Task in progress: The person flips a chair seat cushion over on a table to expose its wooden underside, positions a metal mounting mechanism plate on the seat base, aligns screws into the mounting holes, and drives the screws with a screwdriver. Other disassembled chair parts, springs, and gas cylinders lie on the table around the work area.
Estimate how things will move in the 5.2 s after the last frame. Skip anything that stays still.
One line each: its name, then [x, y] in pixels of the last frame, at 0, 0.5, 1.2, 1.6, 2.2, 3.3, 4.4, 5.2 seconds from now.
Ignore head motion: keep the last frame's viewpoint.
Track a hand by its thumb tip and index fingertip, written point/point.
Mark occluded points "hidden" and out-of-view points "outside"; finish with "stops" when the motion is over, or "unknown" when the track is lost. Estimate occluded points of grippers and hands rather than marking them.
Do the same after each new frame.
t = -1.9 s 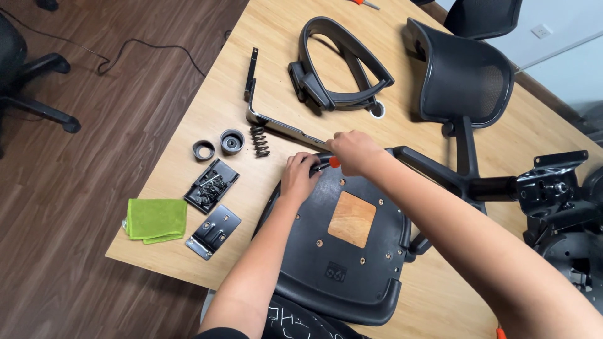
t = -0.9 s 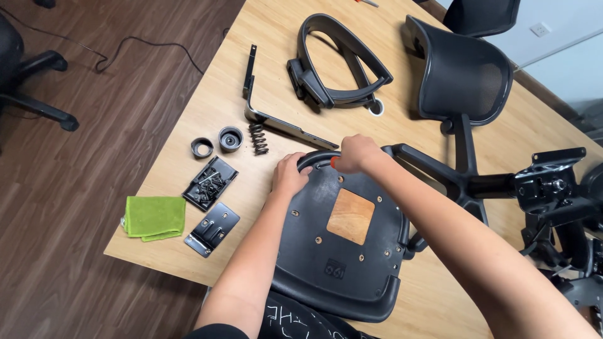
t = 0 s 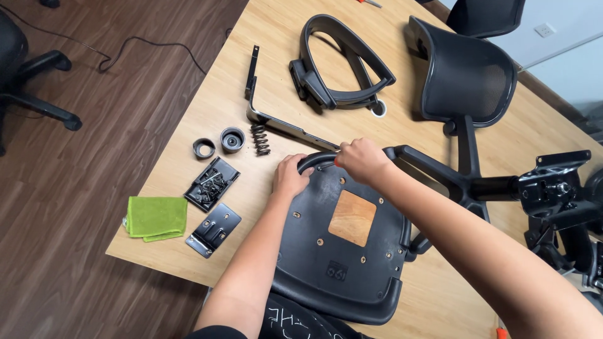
right hand: [351, 161]/[348, 160] [350, 162]/[346, 160] [349, 167]/[347, 165] [348, 159]/[346, 159] [352, 164]/[347, 160] [350, 171]/[343, 159] [347, 175]/[349, 162] [342, 170]/[343, 164]

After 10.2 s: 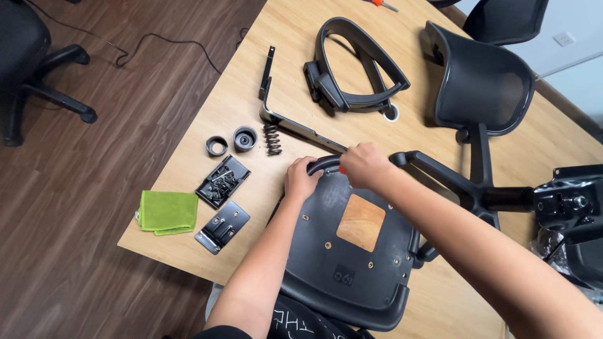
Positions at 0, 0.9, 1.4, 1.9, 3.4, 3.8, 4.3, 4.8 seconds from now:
orange and blue screwdriver: [343, 169] [339, 170] [341, 171] [439, 208] [442, 235] [444, 233] [432, 229] [439, 233]
left hand: [321, 172]/[315, 161] [320, 173]/[314, 162] [320, 173]/[314, 161] [364, 189]/[360, 168] [406, 219]/[414, 205] stops
right hand: [355, 173]/[353, 172] [354, 176]/[356, 172] [349, 174]/[357, 170] [444, 215]/[445, 208] [452, 238]/[450, 242] [453, 239]/[453, 240] [447, 239]/[445, 240] [449, 245]/[449, 235]

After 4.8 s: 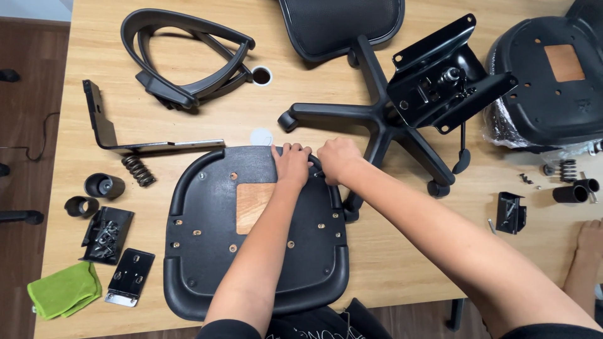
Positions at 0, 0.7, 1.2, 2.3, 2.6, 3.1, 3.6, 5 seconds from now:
orange and blue screwdriver: [321, 170] [288, 156] [159, 197] [117, 204] [118, 200] [116, 199] [116, 202] [104, 215]
left hand: [309, 165]/[309, 154] [262, 167]/[260, 156] [129, 219]/[122, 212] [117, 225]/[125, 224] [119, 225]/[125, 225] [117, 227]/[125, 223] [98, 229]/[101, 223] [98, 245]/[95, 244]
right hand: [335, 178]/[333, 167] [295, 165]/[296, 153] [161, 209]/[165, 189] [114, 214]/[126, 196] [115, 209]/[127, 192] [111, 208]/[126, 190] [115, 212]/[126, 195] [107, 226]/[110, 208]

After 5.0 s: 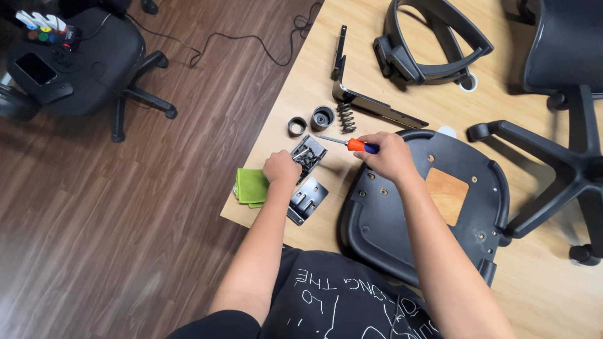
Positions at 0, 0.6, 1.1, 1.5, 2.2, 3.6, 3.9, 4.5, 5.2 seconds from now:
orange and blue screwdriver: [355, 145] [357, 145] [362, 148] [377, 139] [393, 167] [399, 245] [393, 245] [376, 244] [365, 247]
small metal screw: hidden hidden hidden [321, 134] [356, 168] [358, 235] [360, 235] [353, 233] hidden
left hand: [294, 165]/[288, 163] [291, 163]/[288, 163] [287, 163]/[288, 162] [322, 132]/[328, 134] [355, 167]/[359, 164] [361, 242]/[360, 234] [362, 241]/[360, 234] [361, 235]/[359, 230] [359, 233]/[357, 229]
right hand: [357, 155]/[360, 141] [359, 156]/[362, 142] [363, 158]/[367, 144] [374, 147]/[375, 143] [395, 175]/[392, 165] [407, 253]/[403, 237] [402, 252]/[396, 237] [389, 242]/[380, 241] [378, 246]/[373, 238]

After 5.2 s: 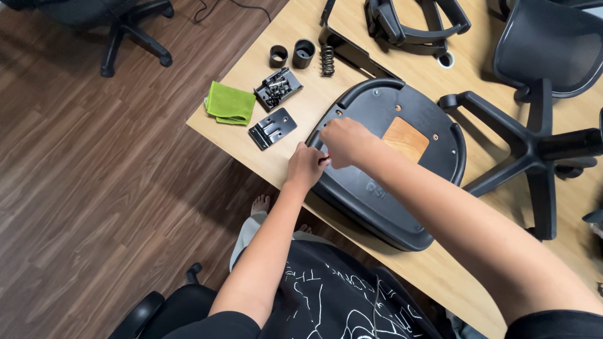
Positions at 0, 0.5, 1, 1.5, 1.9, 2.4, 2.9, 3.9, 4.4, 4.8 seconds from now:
right hand: [341, 157]/[337, 149] [350, 154]/[338, 144] [353, 152]/[352, 151] [345, 157]/[353, 155] [351, 153]/[349, 152] [350, 152]/[350, 151] [349, 156]/[345, 151] [341, 153]/[352, 151] [340, 153]/[356, 150] [349, 150]/[351, 150]

